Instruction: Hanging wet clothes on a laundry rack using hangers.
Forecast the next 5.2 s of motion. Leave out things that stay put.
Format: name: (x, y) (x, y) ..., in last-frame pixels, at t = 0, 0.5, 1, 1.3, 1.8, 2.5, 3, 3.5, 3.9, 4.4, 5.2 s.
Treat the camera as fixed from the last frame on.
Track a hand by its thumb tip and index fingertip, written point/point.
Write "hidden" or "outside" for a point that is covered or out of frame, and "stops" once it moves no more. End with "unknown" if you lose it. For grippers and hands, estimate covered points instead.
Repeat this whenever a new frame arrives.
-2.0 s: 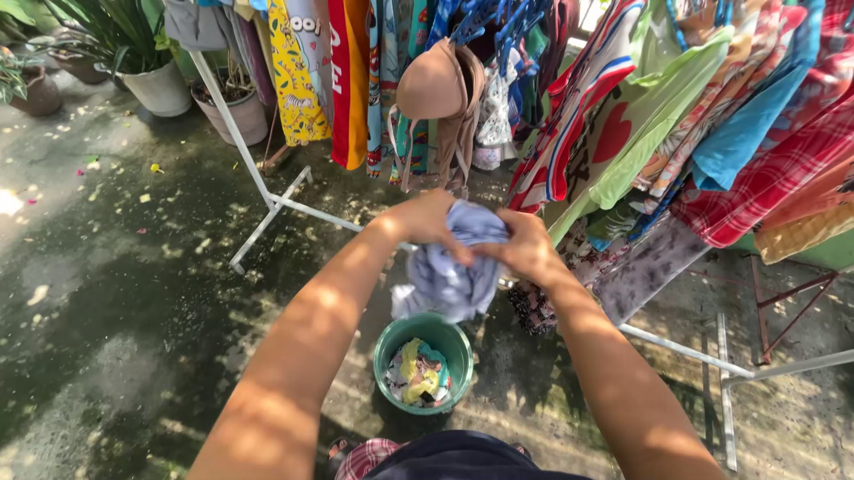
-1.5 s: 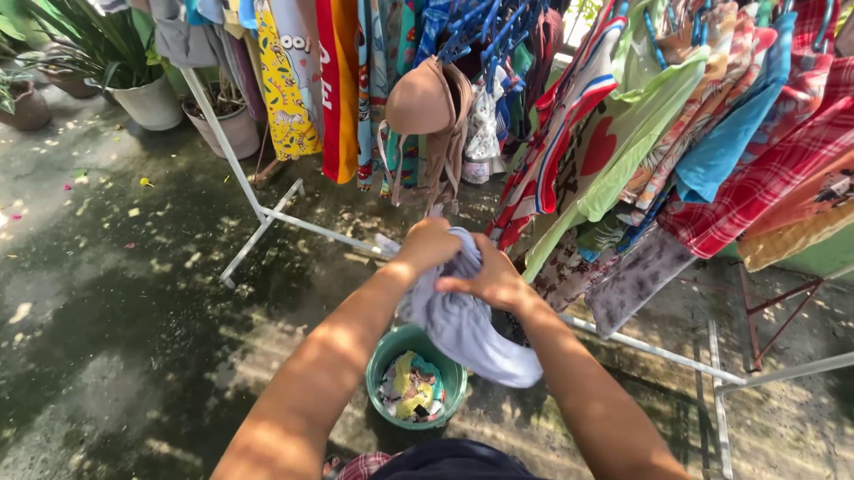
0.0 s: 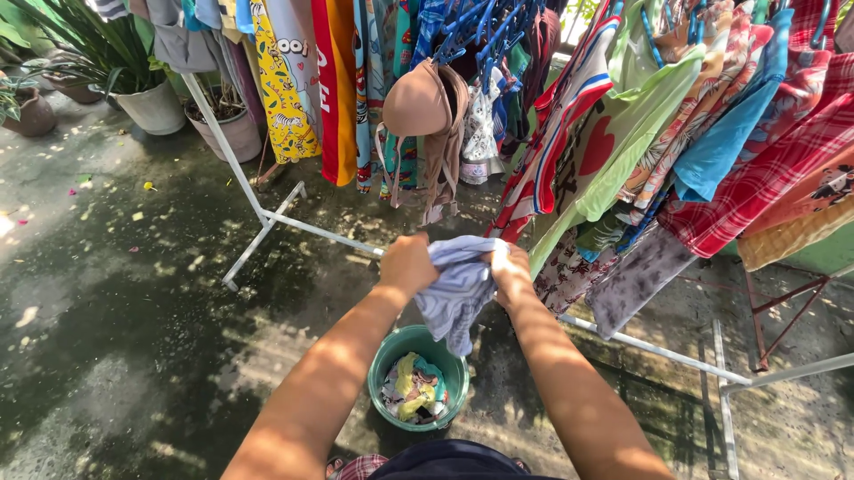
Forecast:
lavender striped garment: (456, 287) (452, 302) (457, 283) (459, 296) (451, 287) (425, 264) (424, 296) (492, 260) (472, 260) (522, 285) outside
left hand: (432, 267)/(425, 248) (423, 258)/(428, 255) (433, 260)/(423, 242) (438, 278)/(445, 266) (417, 211)/(474, 225) (437, 228)/(442, 221) (450, 219)/(448, 225) (439, 230)/(445, 213) (477, 210)/(479, 209) (465, 232)/(466, 226) outside
right hand: (492, 250)/(481, 253) (466, 275)/(461, 264) (479, 267)/(472, 255) (485, 260)/(467, 252) (514, 243)/(494, 235) (515, 246)/(516, 228) (456, 245)/(455, 208) (557, 184)/(539, 192) (555, 226)/(547, 220) (638, 237)/(629, 234) outside

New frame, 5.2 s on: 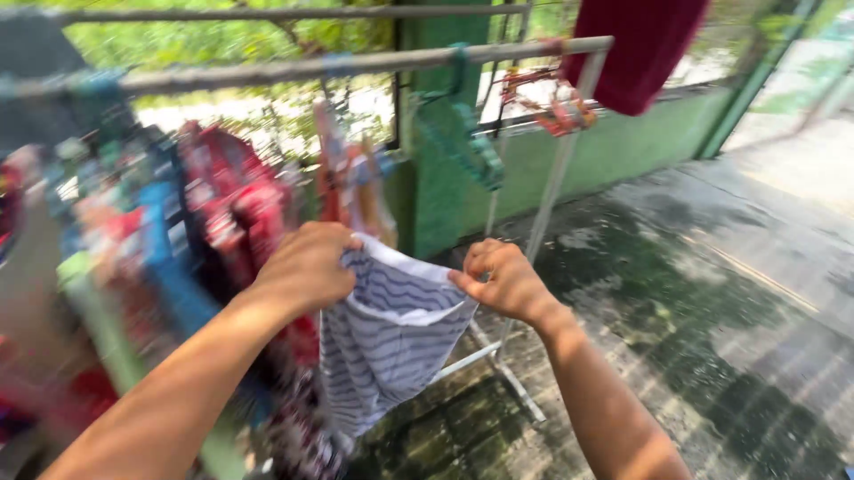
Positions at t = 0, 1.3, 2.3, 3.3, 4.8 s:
lavender striped garment: (387, 327) (455, 245) (439, 260) (422, 193) hidden
red plastic hanger: hidden (530, 134) (487, 185) (417, 79) hidden
left hand: (343, 272)/(356, 244) (436, 205)/(449, 193) (359, 167)/(394, 157) (381, 150)/(385, 153) outside
right hand: (455, 278)/(473, 284) (570, 135)/(582, 124) (552, 215)/(533, 204) (432, 101)/(423, 91) outside

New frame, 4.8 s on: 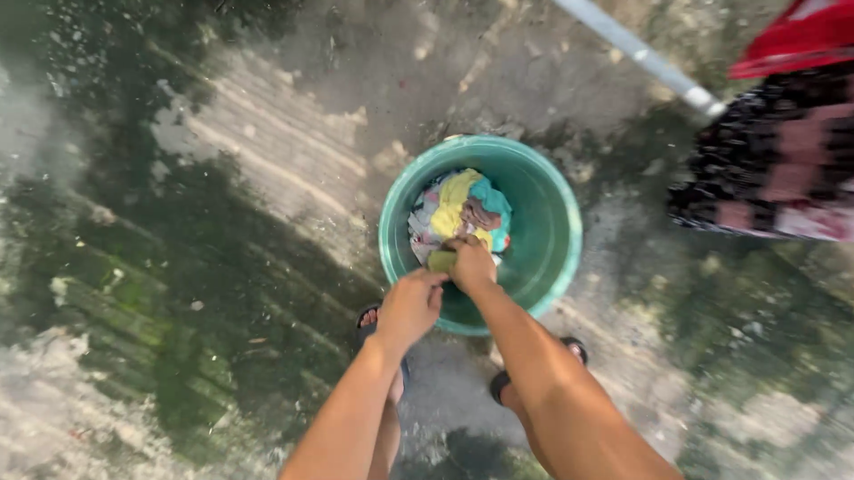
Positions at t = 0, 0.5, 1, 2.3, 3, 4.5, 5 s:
small yellow shirt: (454, 213) (465, 242) (598, 231) hidden hidden hidden hidden
left hand: (437, 291)/(445, 277) (446, 278)/(441, 250) (496, 282)/(492, 257) unknown
right hand: (454, 263)/(449, 246) (466, 246)/(476, 238) (737, 241)/(745, 181) unknown

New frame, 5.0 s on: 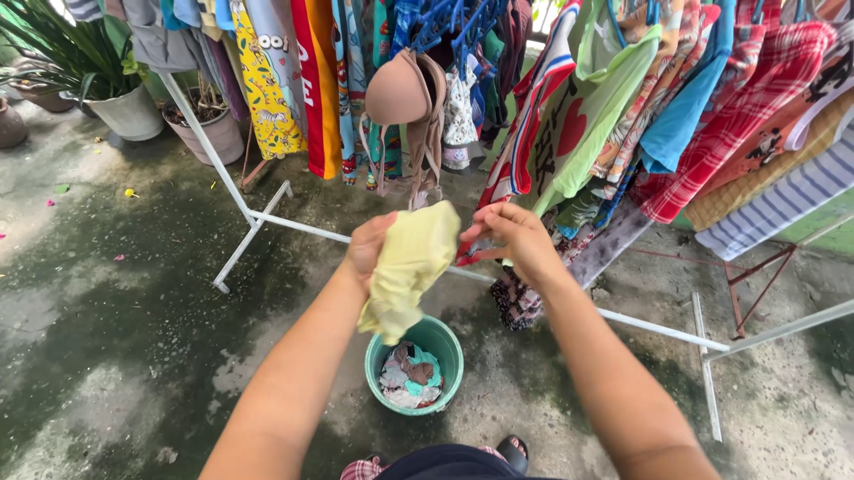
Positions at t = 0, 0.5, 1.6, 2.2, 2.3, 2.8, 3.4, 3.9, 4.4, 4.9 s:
small yellow shirt: (411, 267) (423, 280) (485, 280) (437, 286) (451, 275) (491, 244) (537, 223) (595, 229) (678, 269) (782, 265)
left hand: (392, 211)/(444, 217) (388, 261)/(390, 258) (475, 250)/(462, 239) (454, 220)/(475, 192) (447, 226)/(471, 193) (420, 233)/(418, 231) (467, 218)/(459, 193) (529, 214)/(519, 196) (621, 235)/(621, 223) (784, 158)/(791, 149)
right hand: (483, 221)/(473, 217) (469, 201)/(456, 203) (562, 230)/(548, 234) (486, 203)/(484, 225) (479, 201)/(486, 232) (589, 149)/(588, 147) (674, 149)/(686, 139) (754, 168)/(773, 163) outside outside

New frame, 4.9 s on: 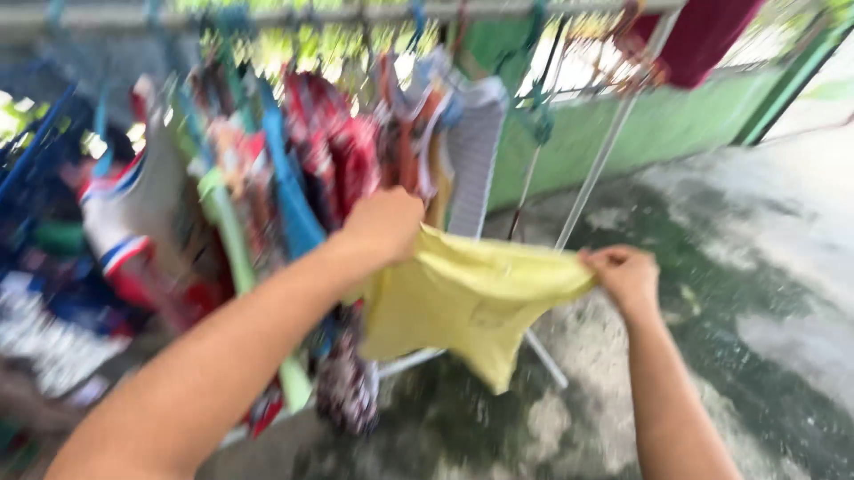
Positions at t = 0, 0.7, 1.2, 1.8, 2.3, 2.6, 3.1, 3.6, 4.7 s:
small yellow shirt: (467, 300) (539, 217) (540, 210) (522, 190) (526, 184) (520, 210) (526, 218) (557, 238) (525, 267)
red plastic hanger: hidden hidden (570, 56) (638, 93) (601, 114) (606, 121) (541, 143) (553, 145) (507, 188)
left hand: (401, 228)/(403, 216) (524, 158)/(530, 154) (546, 156)/(552, 146) (514, 150)/(527, 128) (565, 120)/(560, 125) (557, 113)/(548, 116) (493, 134)/(496, 133) (512, 142)/(501, 147) (470, 183)/(463, 182)
right hand: (585, 254)/(596, 259) (603, 77)/(615, 70) (604, 70)/(611, 72) (716, 99)/(705, 95) (662, 125)/(653, 116) (539, 222)/(551, 173) (641, 217)/(617, 214) (631, 169)/(622, 154) (547, 210)/(540, 178)

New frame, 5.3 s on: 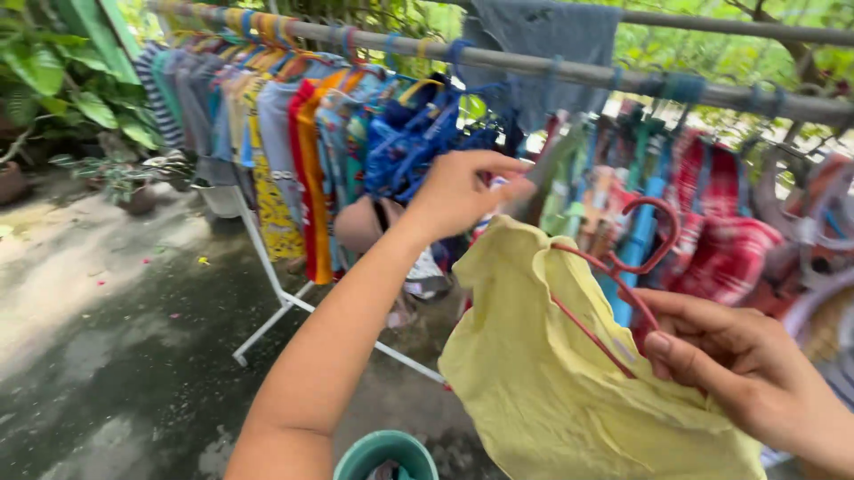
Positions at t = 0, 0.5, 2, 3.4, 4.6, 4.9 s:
small yellow shirt: (567, 367) (357, 262) (291, 156) hidden hidden hidden
red plastic hanger: (611, 287) (388, 202) (308, 62) hidden hidden hidden
pale grey printed garment: hidden hidden hidden outside outside (392, 474)
left hand: (526, 189)/(522, 171) (256, 108)/(262, 100) (286, 80)/(307, 89) outside/(378, 468) outside (390, 448)/(391, 451)
right hand: (668, 351)/(644, 307) (406, 236)/(406, 211) (298, 81)/(304, 72) outside outside outside/(428, 473)

